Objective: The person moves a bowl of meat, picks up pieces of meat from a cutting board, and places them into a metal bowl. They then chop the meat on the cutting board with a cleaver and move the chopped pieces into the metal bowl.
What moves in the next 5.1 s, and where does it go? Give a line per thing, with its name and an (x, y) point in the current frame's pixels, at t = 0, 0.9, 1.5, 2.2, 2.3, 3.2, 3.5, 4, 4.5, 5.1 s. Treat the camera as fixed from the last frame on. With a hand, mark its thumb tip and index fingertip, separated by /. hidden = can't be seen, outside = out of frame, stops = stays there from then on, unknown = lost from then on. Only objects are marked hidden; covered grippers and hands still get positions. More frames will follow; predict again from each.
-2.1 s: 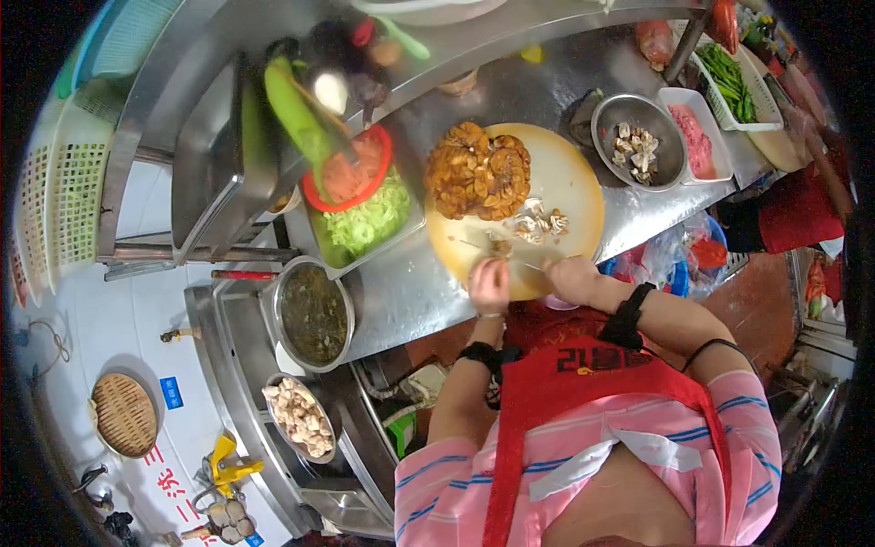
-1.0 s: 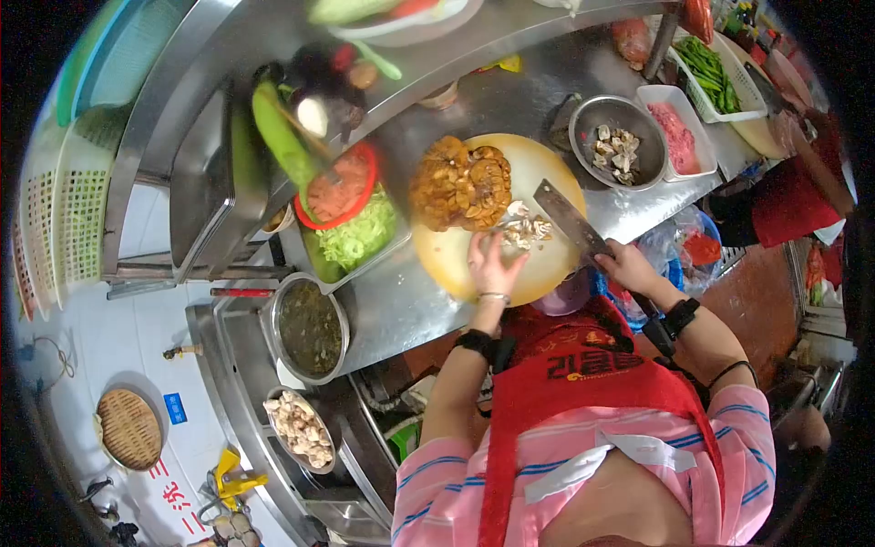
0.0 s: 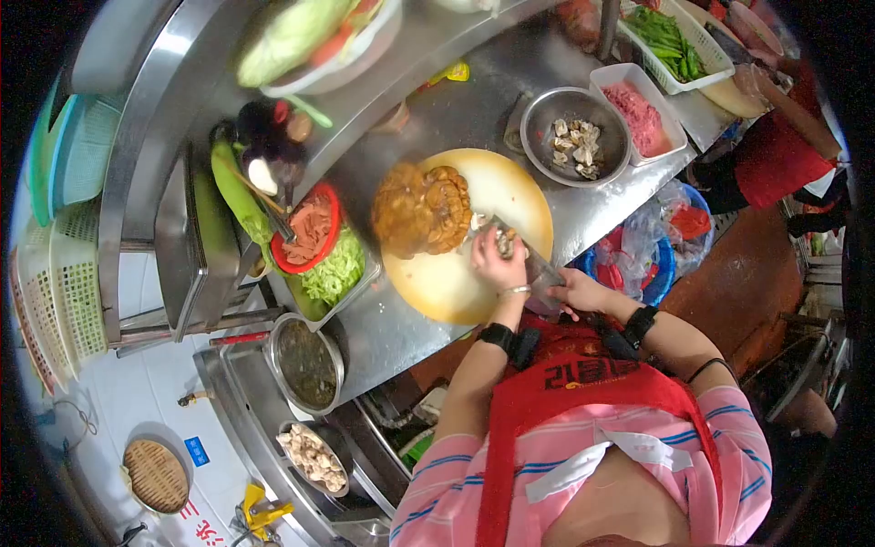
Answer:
steel cleaver: (533, 267) (566, 210) (580, 233) (517, 255) (512, 254) (538, 230) (521, 203) (464, 183) (440, 183) (440, 183)
large clump of braised brown meat: (421, 211) (421, 211) (421, 211) (421, 211) (421, 211) (421, 211) (425, 206) (441, 218) (442, 223) (456, 236)
batch of chopped meat slices: (500, 239) (580, 146) hidden hidden hidden hidden hidden hidden hidden hidden
left hand: (518, 238)/(492, 227) (492, 267)/(474, 242) (487, 249)/(468, 231) (483, 252)/(476, 242) (482, 257)/(472, 247) (502, 157)/(476, 140) (394, 204)/(364, 206) (418, 236)/(395, 236) (412, 224)/(397, 216) (440, 263)/(425, 227)
right hand: (549, 292)/(546, 290) (596, 248)/(601, 239) (572, 274)/(576, 265) (566, 262)/(565, 242) (566, 260)/(568, 242) (567, 265)/(576, 256) (562, 247)/(564, 227) (523, 227)/(518, 204) (488, 243)/(486, 210) (480, 255)/(451, 210)

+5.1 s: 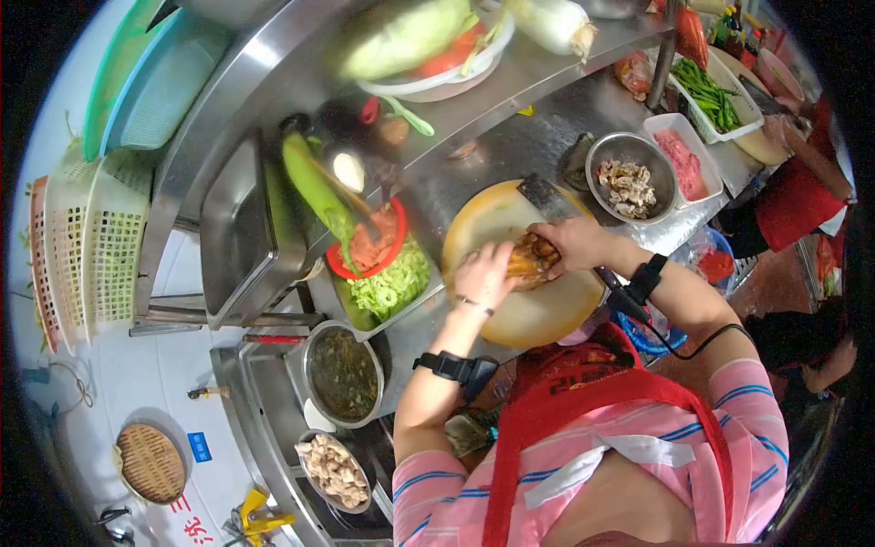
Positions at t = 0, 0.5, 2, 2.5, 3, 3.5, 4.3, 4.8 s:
large clump of braised brown meat: (529, 258) (519, 253) (509, 248) (506, 250) (505, 245) (524, 243) (506, 278) (451, 283)
left hand: (515, 281)/(507, 245) (513, 288)/(499, 268) (510, 276)/(476, 251) (512, 261)/(473, 248) (497, 282)/(475, 270) (513, 296)/(500, 281) (468, 310)/(474, 310) (422, 316)/(434, 315)
right hand: (556, 276)/(533, 232) (548, 263)/(551, 226) (531, 262)/(522, 220) (521, 229)/(525, 193) (541, 171)/(558, 164) (565, 141)/(568, 141) (609, 107)/(598, 115) (600, 111)/(589, 120)

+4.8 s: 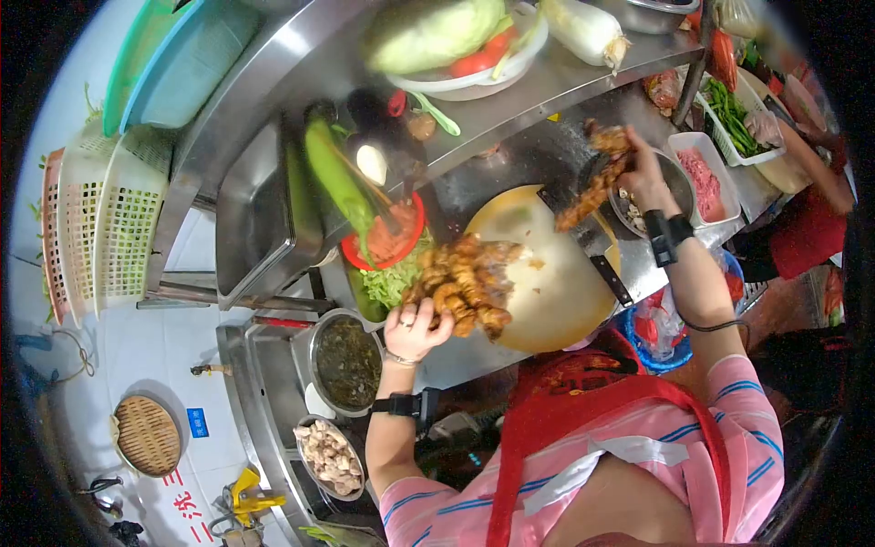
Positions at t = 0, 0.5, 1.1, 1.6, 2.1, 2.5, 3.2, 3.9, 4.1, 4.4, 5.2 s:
large clump of braised brown meat: (465, 283) (506, 260) (508, 243) (507, 243) (503, 234) (511, 238) (513, 242) (505, 236) (513, 252) (521, 243) (497, 225)
long strip of braised brown meat: (599, 175) (583, 213) stops
left hand: (434, 314)/(446, 314) (484, 288)/(497, 287) (500, 278)/(502, 250) (492, 276)/(498, 238) (493, 259)/(488, 230) (506, 264)/(498, 233) (523, 255)/(507, 247) (513, 257)/(520, 258) (531, 264)/(534, 266) (501, 237)/(517, 234) (472, 226)/(461, 227)
right hand: (626, 125)/(615, 133) (533, 216)/(537, 199) (530, 276)/(520, 247) (527, 264)/(514, 236) (527, 250)/(522, 224) (525, 258)/(524, 229) (541, 260)/(533, 228) (531, 260)/(542, 239) (550, 295)/(552, 257) (558, 305)/(554, 292) (552, 279)/(540, 266)

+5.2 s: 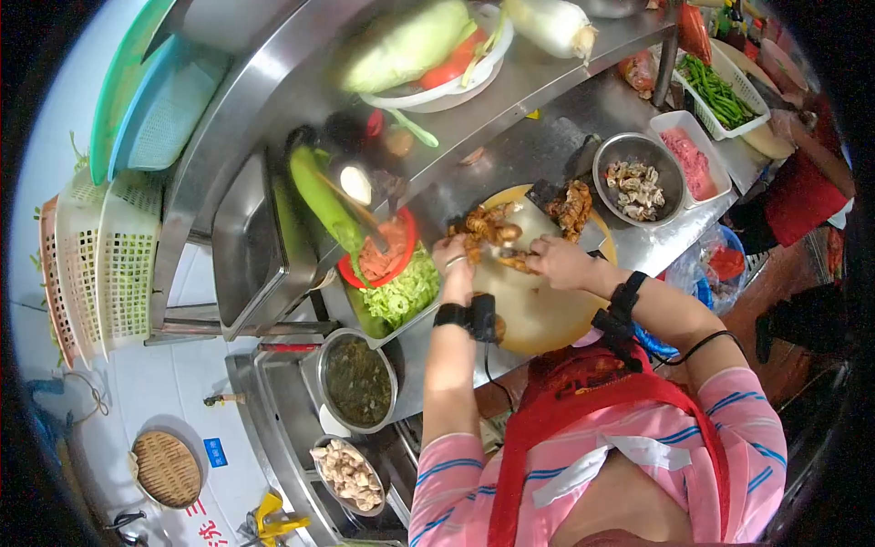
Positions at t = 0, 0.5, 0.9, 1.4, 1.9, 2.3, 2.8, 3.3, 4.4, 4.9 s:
steel cleaver: (585, 235) (585, 235) (585, 235) (578, 229) (593, 228) (588, 266) (588, 277) (572, 290) (536, 286) (550, 294)
long strip of braised brown meat: (571, 208) (565, 217) (555, 227) (541, 209) stops
small chunk of braised brown meat: (499, 328) (499, 328) (485, 315) (503, 305) (564, 303) (580, 309) (568, 302) (553, 297) (557, 300) (537, 302)
left hand: (464, 233)/(452, 236) (468, 247)/(447, 240) (502, 321)/(475, 301) (497, 297)/(490, 277) (548, 296)/(533, 278) (557, 309)/(541, 290) (549, 306)/(532, 298) (548, 309)/(536, 301) (563, 319)/(545, 303) (535, 326)/(530, 313)
right hand: (547, 277)/(535, 266) (555, 240)/(553, 217) (576, 247)/(565, 207) (601, 272)/(589, 249) (631, 271)/(621, 241) (633, 301)/(617, 279) (637, 304)/(638, 295) (629, 308)/(626, 296) (586, 308)/(585, 300) (601, 310)/(604, 297)

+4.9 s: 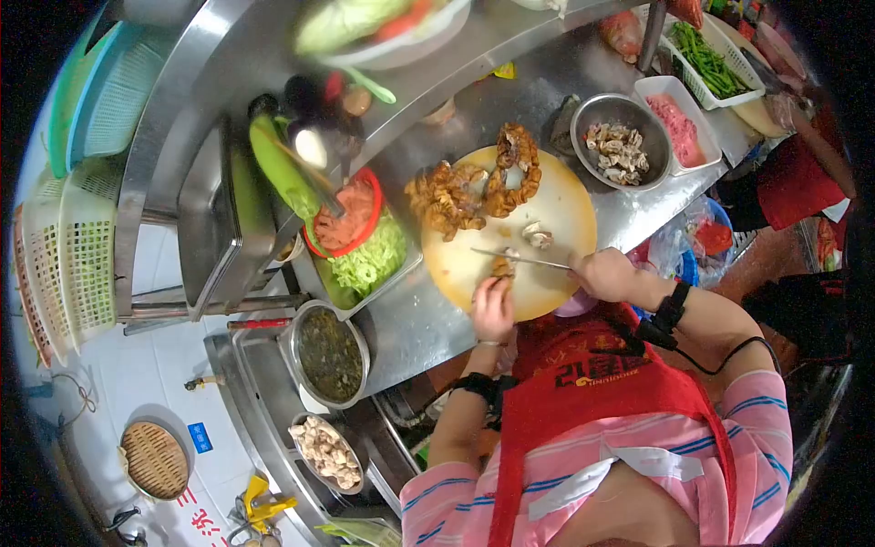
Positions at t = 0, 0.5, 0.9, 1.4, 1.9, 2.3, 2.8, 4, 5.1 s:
steel cleaver: (524, 260) (506, 257) (521, 266) (516, 250) (527, 253) (547, 256) (528, 265) (498, 256) (493, 266)
left hand: (508, 294)/(502, 280) (511, 291)/(509, 282) (525, 289)/(509, 284) (492, 295)/(490, 287) (503, 293)/(494, 284) (520, 288)/(507, 282) (517, 288)/(505, 281) (504, 287)/(496, 280) (499, 294)/(492, 289)
right hand: (579, 278)/(582, 264) (559, 275)/(559, 264) (576, 298)/(576, 277) (569, 277)/(567, 261) (572, 278)/(564, 266) (581, 282)/(575, 270) (577, 292)/(578, 276) (548, 281)/(547, 270) (541, 292)/(545, 279)

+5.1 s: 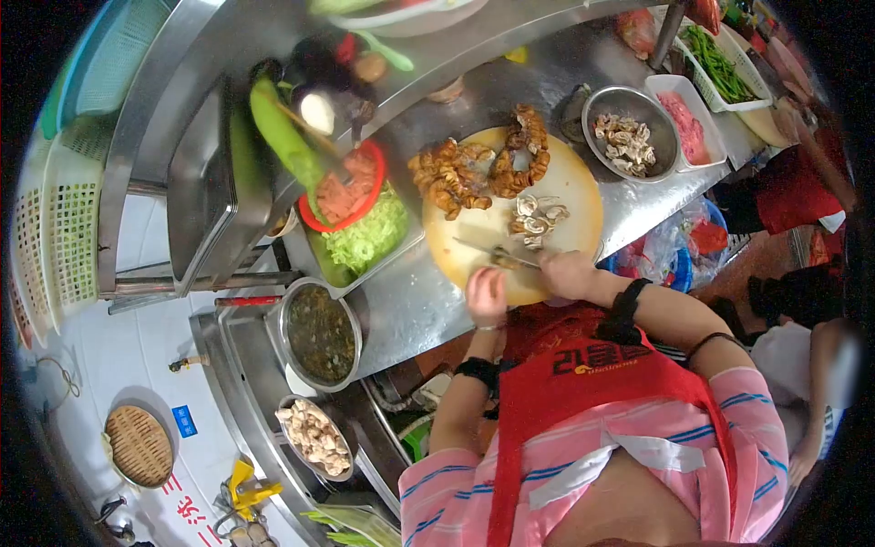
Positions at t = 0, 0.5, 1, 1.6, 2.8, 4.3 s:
steel cleaver: (498, 248) (534, 251) (589, 211) (530, 251) (671, 126) (524, 239)
left hand: (502, 276)/(496, 270) (485, 270)/(480, 256) (488, 269)/(484, 259) (490, 265)/(478, 259) (592, 131)/(566, 117) (502, 261)/(492, 248)
right hand: (546, 276)/(550, 263) (581, 275)/(583, 262) (622, 257)/(627, 247) (581, 282)/(580, 267) (689, 180)/(695, 178) (576, 270)/(570, 254)

